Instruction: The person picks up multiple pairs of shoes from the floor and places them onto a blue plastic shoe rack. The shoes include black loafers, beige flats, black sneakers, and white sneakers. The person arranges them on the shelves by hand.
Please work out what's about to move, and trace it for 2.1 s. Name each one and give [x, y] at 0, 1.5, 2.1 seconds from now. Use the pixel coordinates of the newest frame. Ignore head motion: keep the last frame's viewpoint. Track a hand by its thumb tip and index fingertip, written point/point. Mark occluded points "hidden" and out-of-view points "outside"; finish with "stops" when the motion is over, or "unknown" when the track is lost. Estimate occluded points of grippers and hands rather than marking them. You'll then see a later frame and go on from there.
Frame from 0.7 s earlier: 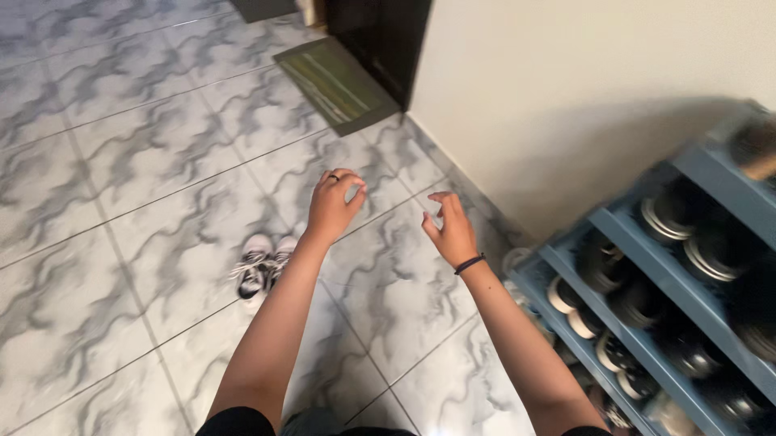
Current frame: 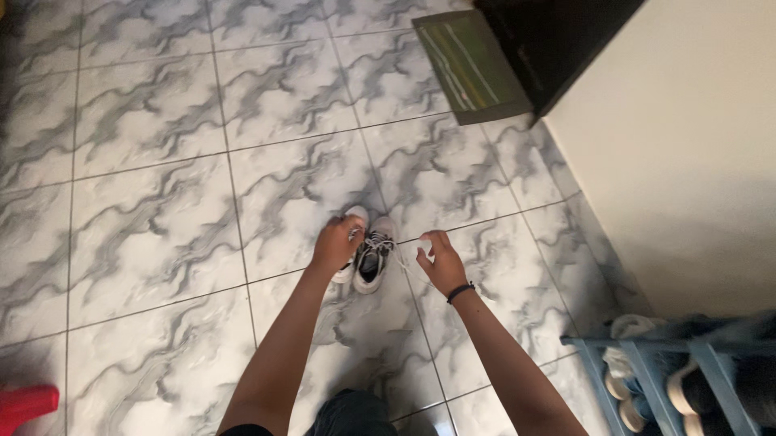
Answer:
white and black laced sneaker: [349, 242] [342, 231] [390, 270]
white and black laced sneaker: [375, 254] [370, 236] [421, 299]
left hand: [360, 232]/[360, 226] [341, 275]/[346, 267] [393, 285]/[408, 277]
right hand: [418, 252]/[422, 238] [362, 285]/[367, 273] [423, 309]/[438, 295]

